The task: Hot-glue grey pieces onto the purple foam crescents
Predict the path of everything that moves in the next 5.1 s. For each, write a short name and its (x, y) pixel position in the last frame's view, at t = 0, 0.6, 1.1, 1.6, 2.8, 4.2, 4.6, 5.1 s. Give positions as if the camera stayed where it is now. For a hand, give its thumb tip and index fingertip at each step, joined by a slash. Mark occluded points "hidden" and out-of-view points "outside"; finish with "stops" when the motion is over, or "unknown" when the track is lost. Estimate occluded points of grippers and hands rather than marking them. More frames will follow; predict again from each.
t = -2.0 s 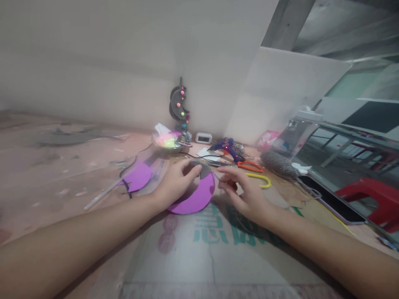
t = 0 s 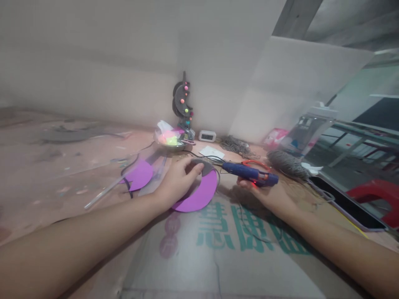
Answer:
blue hot glue gun: (251, 174) (249, 177) (248, 178) (247, 178) (247, 178) hidden (226, 142) (227, 145)

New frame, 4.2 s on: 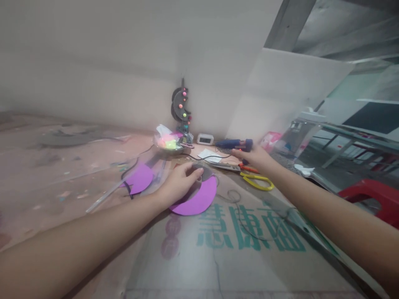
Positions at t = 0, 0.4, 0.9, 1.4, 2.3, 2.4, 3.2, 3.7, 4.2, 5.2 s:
purple foam crescent with grey yarn-wrapped tip: hidden (207, 195) (207, 196) (207, 196) (208, 196) (208, 197) (209, 199) (212, 204) (218, 209) (236, 191)
grey yarn strand: (238, 202) (238, 202) (238, 202) (238, 202) (238, 202) (238, 202) (238, 210) (239, 213) (240, 216) (254, 231)

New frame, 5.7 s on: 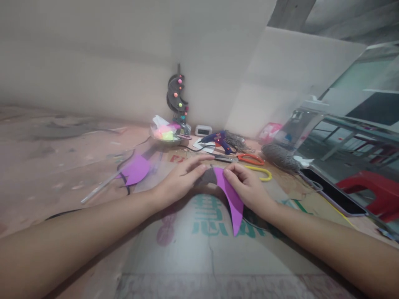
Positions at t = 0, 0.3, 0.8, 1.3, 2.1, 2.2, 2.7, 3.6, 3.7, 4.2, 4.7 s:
purple foam crescent with grey yarn-wrapped tip: (228, 188) (228, 191) (229, 191) (229, 189) (232, 177) (232, 179) (214, 189) (216, 197) (216, 197) (214, 192) (216, 196)
grey yarn strand: (248, 221) (206, 171) (206, 172) (202, 172) (204, 182) (204, 180) (234, 208) (237, 208) (237, 209) (232, 200) (235, 205)
left hand: (208, 166)/(213, 159) (209, 166)/(215, 172) (211, 172)/(206, 179) (211, 175)/(207, 176) (206, 161)/(209, 168) (207, 161)/(207, 175) (208, 166)/(203, 175) (210, 175)/(213, 177) (210, 176)/(214, 177) (208, 170)/(206, 176) (212, 176)/(210, 180)
right hand: (225, 171)/(227, 179) (223, 173)/(226, 183) (222, 172)/(226, 183) (222, 171)/(226, 181) (229, 163)/(230, 172) (229, 162)/(231, 171) (219, 175)/(224, 185) (215, 179)/(218, 183) (215, 179)/(218, 183) (225, 166)/(227, 162) (220, 173)/(220, 173)

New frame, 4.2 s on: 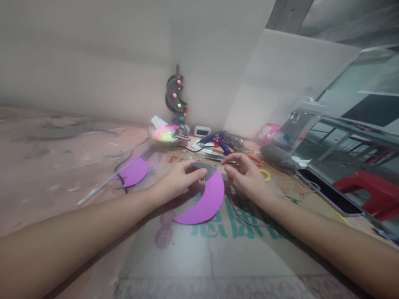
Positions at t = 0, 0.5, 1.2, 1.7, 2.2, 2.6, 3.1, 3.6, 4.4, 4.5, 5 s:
purple foam crescent with grey yarn-wrapped tip: (213, 194) (215, 197) (216, 198) (216, 198) (217, 202) (215, 196) (214, 185) (223, 169) (214, 150) (211, 145) (195, 109)
grey yarn strand: (231, 201) (233, 206) (235, 207) (235, 208) (235, 208) (233, 206) (235, 209) (238, 208) (235, 195) (235, 195) (239, 180)
left hand: (207, 171)/(205, 177) (211, 177)/(209, 181) (211, 177)/(211, 180) (211, 177)/(210, 181) (214, 180)/(209, 187) (210, 174)/(206, 180) (207, 165)/(202, 157) (198, 156)/(207, 176) (194, 155)/(193, 166) (193, 153)/(192, 163) (173, 123)/(176, 133)
right hand: (224, 167)/(226, 163) (219, 174)/(219, 174) (222, 172)/(217, 173) (221, 172)/(224, 178) (220, 173)/(221, 182) (223, 168)/(219, 167) (220, 179)/(223, 182) (231, 179)/(229, 184) (226, 166)/(223, 164) (224, 179)/(219, 168) (248, 189)/(231, 179)

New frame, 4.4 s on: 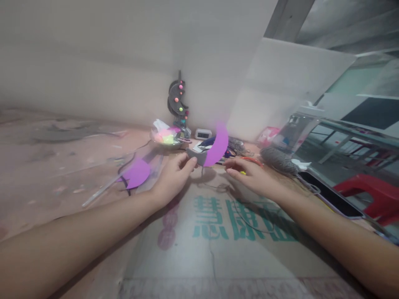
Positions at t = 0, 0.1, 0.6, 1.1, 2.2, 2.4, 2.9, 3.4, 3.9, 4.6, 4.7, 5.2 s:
purple foam crescent with grey yarn-wrapped tip: (216, 153) (213, 149) (197, 114) (222, 165) (214, 157) (211, 155) (215, 158) stops
blue hot glue gun: (209, 142) (209, 142) (209, 142) (209, 142) (236, 139) (245, 138) (235, 177) stops
grey yarn strand: (236, 198) (236, 197) (240, 182) (251, 190) hidden hidden hidden hidden hidden hidden hidden hidden
left hand: (196, 158)/(195, 168) (195, 156)/(194, 165) (176, 127)/(179, 136) (200, 165)/(197, 175) (195, 161)/(194, 170) (193, 159)/(192, 168) (195, 163)/(193, 171) (197, 163)/(195, 172) stops
right hand: (227, 169)/(224, 167) (225, 182)/(220, 171) (248, 191)/(232, 181) (247, 166)/(245, 164) unknown

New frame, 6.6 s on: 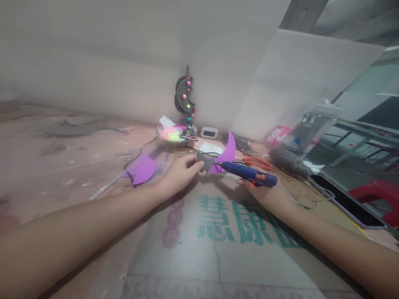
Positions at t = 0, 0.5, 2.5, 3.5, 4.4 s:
purple foam crescent with grey yarn-wrapped tip: (225, 158) (225, 158) (229, 164) (230, 165) (222, 152)
blue hot glue gun: (249, 174) (251, 173) (222, 144) (219, 142) (213, 142)
right hand: (239, 177)/(243, 180) (240, 177)/(242, 177) (226, 154)/(226, 146) (223, 149)/(222, 146) (219, 183)/(213, 172)

